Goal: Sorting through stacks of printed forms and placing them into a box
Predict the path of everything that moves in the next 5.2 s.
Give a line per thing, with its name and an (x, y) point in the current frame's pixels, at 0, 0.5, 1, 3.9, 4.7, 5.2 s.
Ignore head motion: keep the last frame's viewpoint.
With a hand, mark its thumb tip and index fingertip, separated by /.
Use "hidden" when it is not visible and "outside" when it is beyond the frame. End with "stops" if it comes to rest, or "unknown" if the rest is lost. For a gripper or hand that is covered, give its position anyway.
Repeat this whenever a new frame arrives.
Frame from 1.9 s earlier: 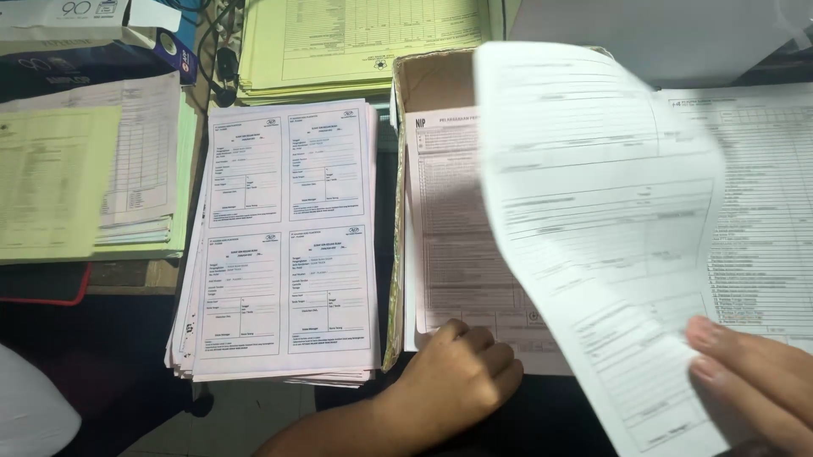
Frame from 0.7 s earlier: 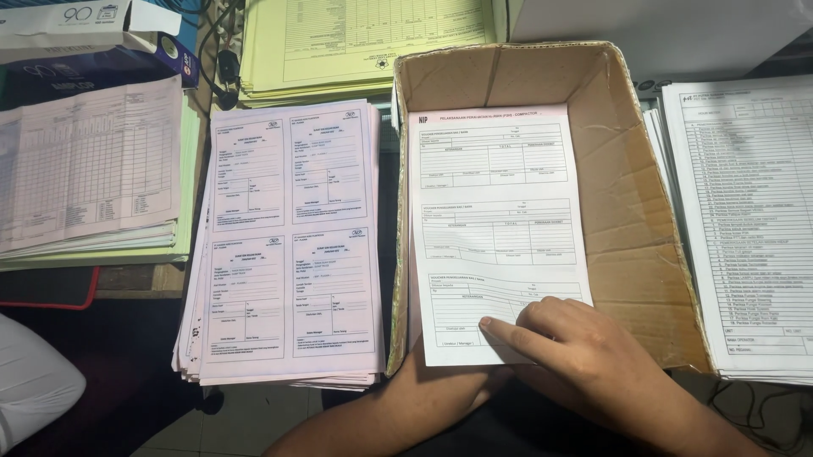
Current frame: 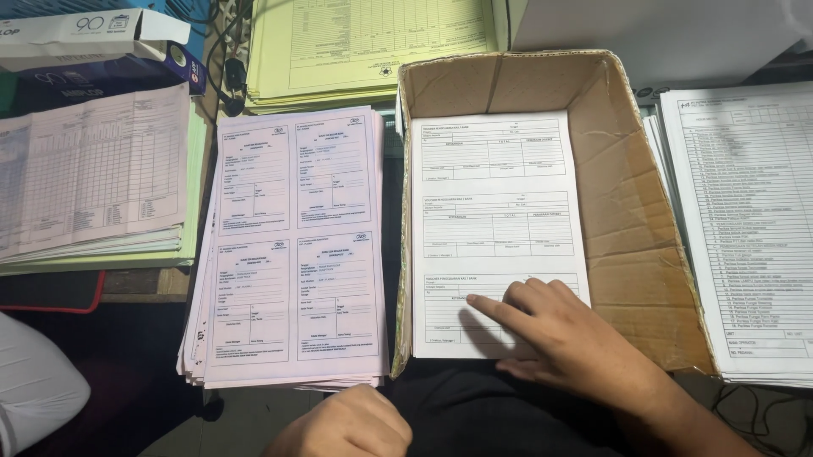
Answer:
white checklist form: (752, 228) (752, 228) (752, 228) (766, 225) (783, 233) (766, 230)
left hand: outside/(342, 450) (362, 379)/(313, 392) (393, 427)/(355, 279) (285, 372)/(287, 364) (284, 366)/(290, 348) (271, 365)/(269, 355)
right hand: (506, 367)/(472, 301) (580, 443)/(556, 372) (810, 339)/(724, 243) (796, 365)/(799, 351) (757, 366)/(753, 344) outside

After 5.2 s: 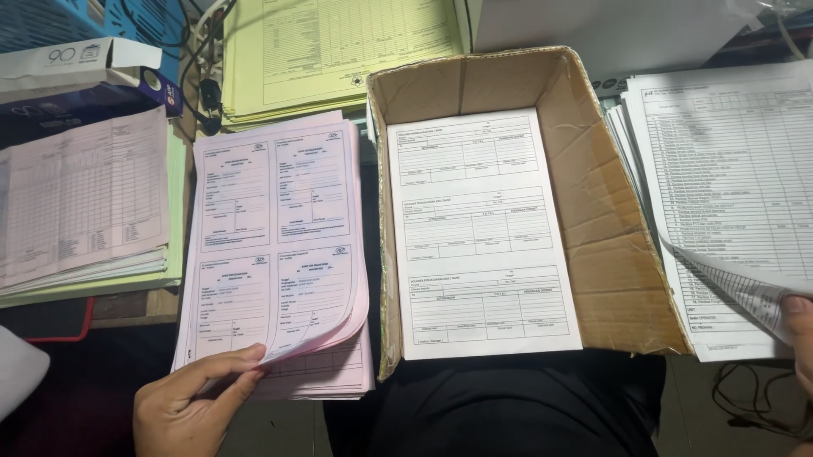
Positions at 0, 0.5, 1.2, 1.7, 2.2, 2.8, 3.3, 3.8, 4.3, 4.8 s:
pink form with four panels: (274, 244) (252, 243) (374, 259) (448, 254) (456, 246) (381, 300) stops
white checklist form: (734, 203) (727, 203) hidden hidden (615, 244) (502, 228) (480, 237) (474, 230) stops
left hand: (258, 373)/(256, 363) (191, 331)/(160, 342) (482, 389)/(491, 386) (512, 341)/(519, 344) (499, 353)/(508, 339) (513, 348)/(528, 315) unknown
right hand: (794, 297)/(787, 276) (752, 336)/(729, 303) unknown

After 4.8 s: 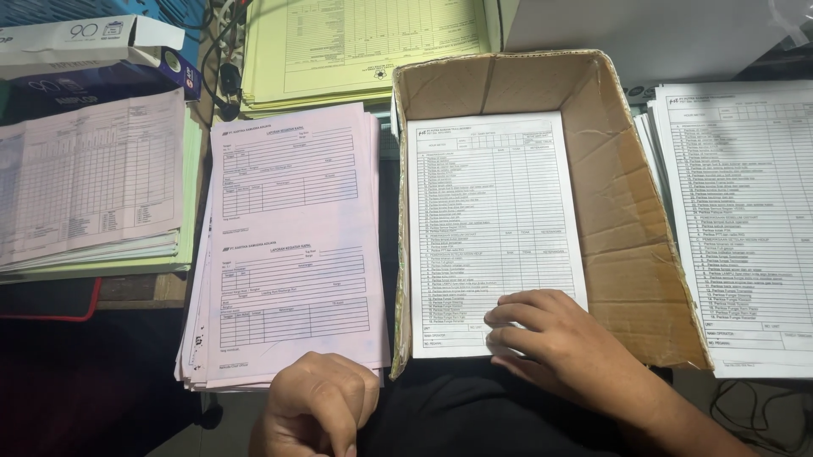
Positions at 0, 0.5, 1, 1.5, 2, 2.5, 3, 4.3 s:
left hand: outside/(344, 453) (347, 453)/(351, 438) (348, 448)/(351, 429) (372, 452)/(376, 443) (369, 383)/(360, 375) (329, 373)/(311, 360) (328, 397)/(325, 338) (285, 365)/(300, 341)
right hand: (490, 353)/(494, 342) (504, 340)/(513, 338) (579, 270)/(572, 282) (518, 316)/(519, 290) (485, 347)/(469, 315) (492, 389)/(473, 337) (790, 353)/(777, 312) (779, 362)/(751, 329)

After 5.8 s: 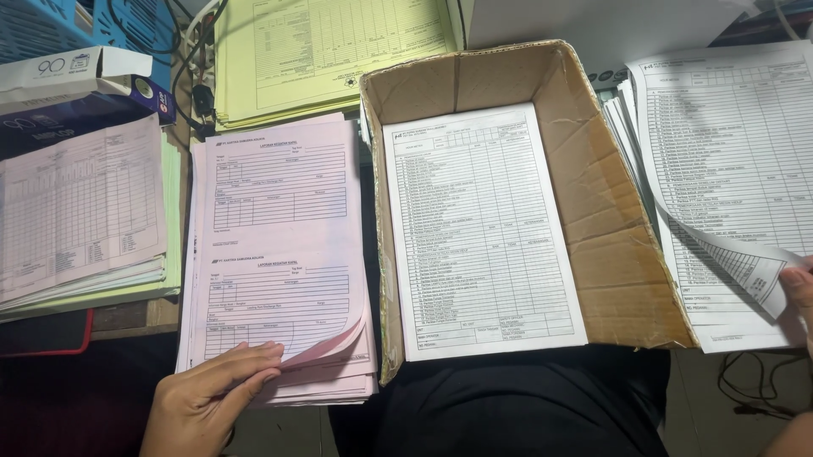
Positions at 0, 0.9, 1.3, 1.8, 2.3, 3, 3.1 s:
pink form with two tables: (280, 248) (275, 225) (420, 273) (503, 235) (475, 228) (394, 286) (394, 286)
white checklist form: (734, 184) (725, 192) (724, 192) (696, 211) (672, 227) (487, 210) (472, 212)
left hand: (268, 377)/(279, 362) (238, 345)/(221, 353) (528, 380)/(537, 373) (520, 347)/(530, 360) (526, 363)/(539, 336) (520, 388)/(529, 328) (523, 433)/(525, 401)
right hand: (769, 279)/(779, 272) (724, 318)/(707, 279) (735, 313)/(699, 275) unknown

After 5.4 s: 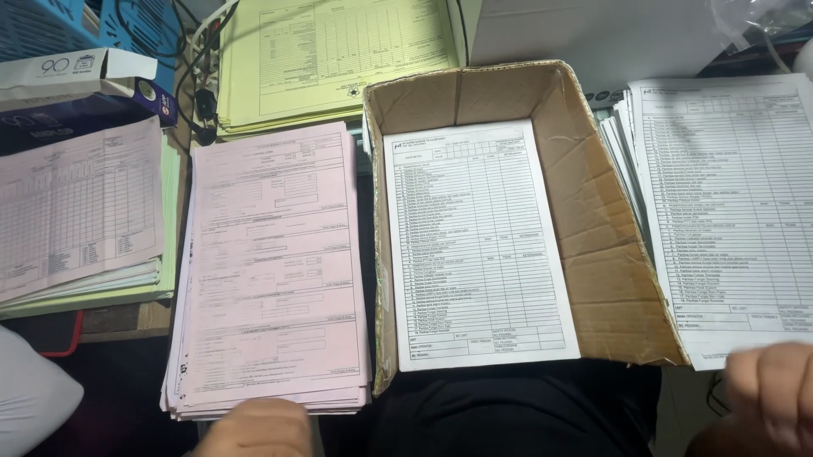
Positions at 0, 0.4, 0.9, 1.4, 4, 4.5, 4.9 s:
pink form with faint print: (277, 260) (277, 260) (277, 260) (274, 264) (450, 255) (477, 237) (476, 231)
left hand: (317, 455)/outside (311, 420)/(300, 365) (297, 419)/(299, 379) (280, 394)/(285, 386) (497, 364)/(517, 330) (503, 347)/(519, 325) (506, 339)/(514, 324)
right hand: (807, 395)/(799, 416) (670, 311)/(685, 280) (695, 286)/(690, 281) (781, 257)/(789, 248) unknown

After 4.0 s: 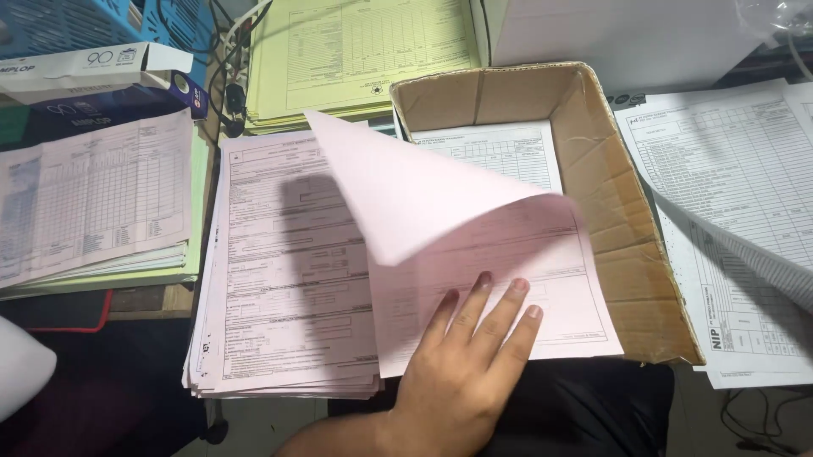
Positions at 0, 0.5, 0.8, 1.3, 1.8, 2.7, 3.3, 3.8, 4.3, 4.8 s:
pink form with faint print: (470, 241) (495, 229) (494, 223) (436, 141) (547, 139) (547, 139) hidden hidden hidden hidden
white checklist form: hidden hidden hidden (550, 273) (509, 247) (494, 245) (484, 232) (486, 232) (492, 227) (492, 227)
left hand: (514, 344)/(534, 314) (516, 337)/(533, 316) (520, 330)/(529, 316) (537, 336)/(543, 339) (479, 328)/(484, 309) (421, 453)/(399, 456) (403, 436)/(405, 421) (407, 404)/(403, 391) (404, 367)/(371, 281) (424, 351)/(394, 268)

